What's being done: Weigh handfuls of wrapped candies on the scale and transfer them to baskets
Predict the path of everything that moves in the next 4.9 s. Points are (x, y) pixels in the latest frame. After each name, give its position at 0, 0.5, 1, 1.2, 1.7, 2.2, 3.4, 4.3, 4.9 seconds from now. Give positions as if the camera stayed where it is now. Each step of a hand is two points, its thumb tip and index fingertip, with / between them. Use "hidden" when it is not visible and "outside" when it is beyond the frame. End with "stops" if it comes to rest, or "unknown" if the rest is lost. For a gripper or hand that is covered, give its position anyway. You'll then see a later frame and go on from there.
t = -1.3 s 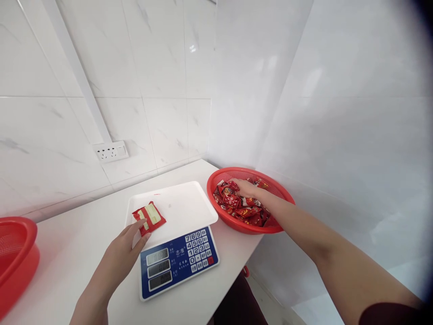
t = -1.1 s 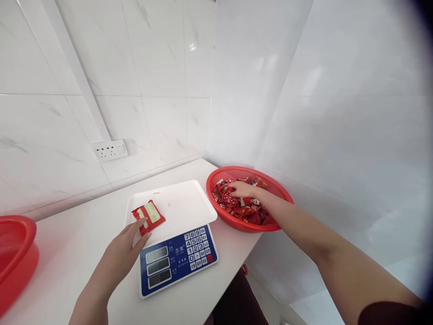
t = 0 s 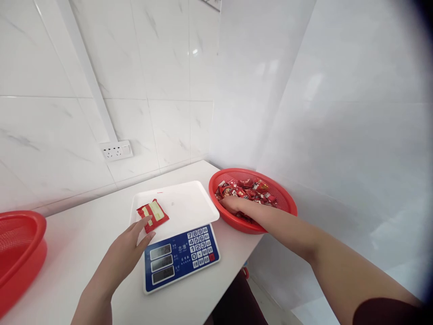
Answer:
large red packet with pale yellow stripes: (153, 215) (152, 216) (152, 216) (152, 216) (154, 216) hidden (170, 208) stops
red polka-dot candy packet: hidden hidden hidden hidden hidden (147, 217) (96, 217) (133, 222) (158, 229)
red and gold candy packet: hidden hidden hidden hidden hidden hidden (111, 220) (160, 228) (160, 228)
left hand: (151, 229)/(151, 219) (150, 229)/(150, 218) (156, 233)/(157, 221) (160, 233)/(161, 222) (145, 224)/(148, 217) (145, 214)/(150, 203) (90, 216)/(96, 212) (137, 223)/(132, 209) (159, 234)/(157, 229)

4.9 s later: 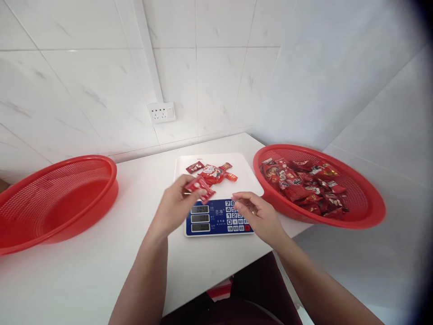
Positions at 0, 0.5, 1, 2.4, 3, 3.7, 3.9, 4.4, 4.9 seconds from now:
red polka-dot candy packet: (201, 189) (234, 194) (218, 190) stops
small orange-red candy: (231, 177) (231, 177) (231, 177) (237, 175) (253, 217) (250, 258) (255, 251) hidden hidden
left hand: (206, 193)/(203, 189) (192, 182)/(189, 181) (187, 180)/(185, 179) (229, 179)/(235, 175) (252, 222)/(248, 215) (250, 267)/(241, 260) (246, 259)/(237, 252) (200, 204)/(199, 200) (202, 191)/(202, 182)
right hand: (235, 204)/(231, 199) (233, 195)/(228, 187) (244, 197)/(238, 191) (266, 220)/(259, 216) (267, 228)/(261, 222) (247, 259)/(241, 261) (258, 242)/(250, 242) (278, 209)/(277, 196) (271, 210)/(268, 206)

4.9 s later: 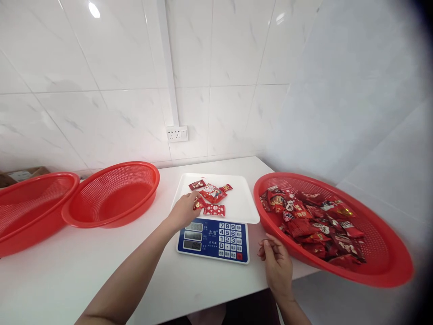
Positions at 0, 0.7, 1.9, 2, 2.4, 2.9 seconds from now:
large red packet with pale yellow stripes: (212, 193) (212, 193) (211, 194) (201, 186) (176, 191) (140, 198)
dark red candy with white print: (197, 184) (196, 185) (126, 206) stops
red and gold candy packet: (198, 203) (108, 207) stops
left hand: (198, 208)/(201, 199) (192, 186)/(191, 180) (215, 197)/(211, 188) (202, 187)/(197, 181) (167, 181)/(164, 176) (225, 210)/(223, 203)

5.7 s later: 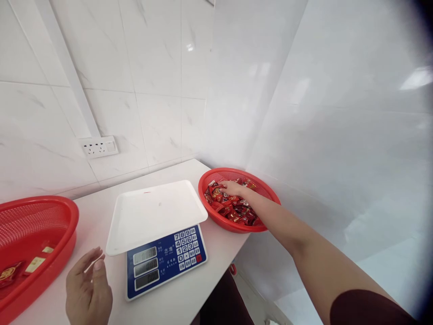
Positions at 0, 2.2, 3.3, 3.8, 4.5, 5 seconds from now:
red candy packet with white logo: hidden hidden (175, 189) (170, 192) (177, 207) (177, 207)
dark red oblong candy packet: hidden hidden (182, 188) (180, 190) (154, 230) (154, 230)
right hand: (220, 192)/(216, 186) (233, 185)/(231, 177) (174, 196)/(174, 188) (177, 192)/(172, 188) (183, 198)/(182, 190) (204, 208)/(199, 188)

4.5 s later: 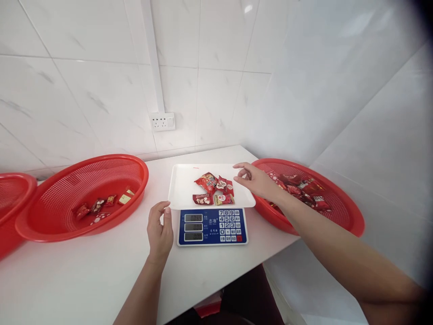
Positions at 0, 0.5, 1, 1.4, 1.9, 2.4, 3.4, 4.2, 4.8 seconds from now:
small orange-red candy: hidden hidden hidden hidden (248, 178) (220, 190) (220, 190) (227, 183) hidden
right hand: (235, 177)/(233, 170) (256, 192)/(252, 172) (285, 181)/(283, 165) (283, 198)/(277, 191) (250, 179)/(250, 182) (259, 220)/(260, 233) (254, 222)/(250, 232) (234, 183)/(227, 181) (265, 180)/(264, 183)

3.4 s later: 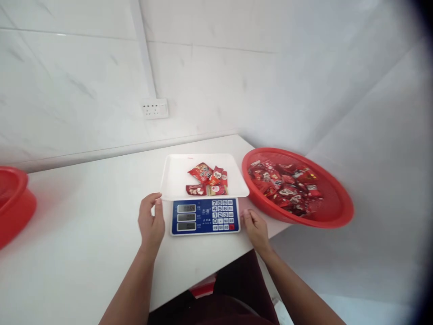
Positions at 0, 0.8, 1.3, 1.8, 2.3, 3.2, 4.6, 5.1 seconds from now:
small orange-red candy: (213, 181) (220, 173) hidden hidden hidden hidden hidden hidden
red candy packet with gold print: hidden hidden hidden hidden hidden hidden (252, 200) (263, 201)
right hand: (245, 212)/(241, 221) (226, 174)/(220, 171) (259, 170)/(258, 173) unknown

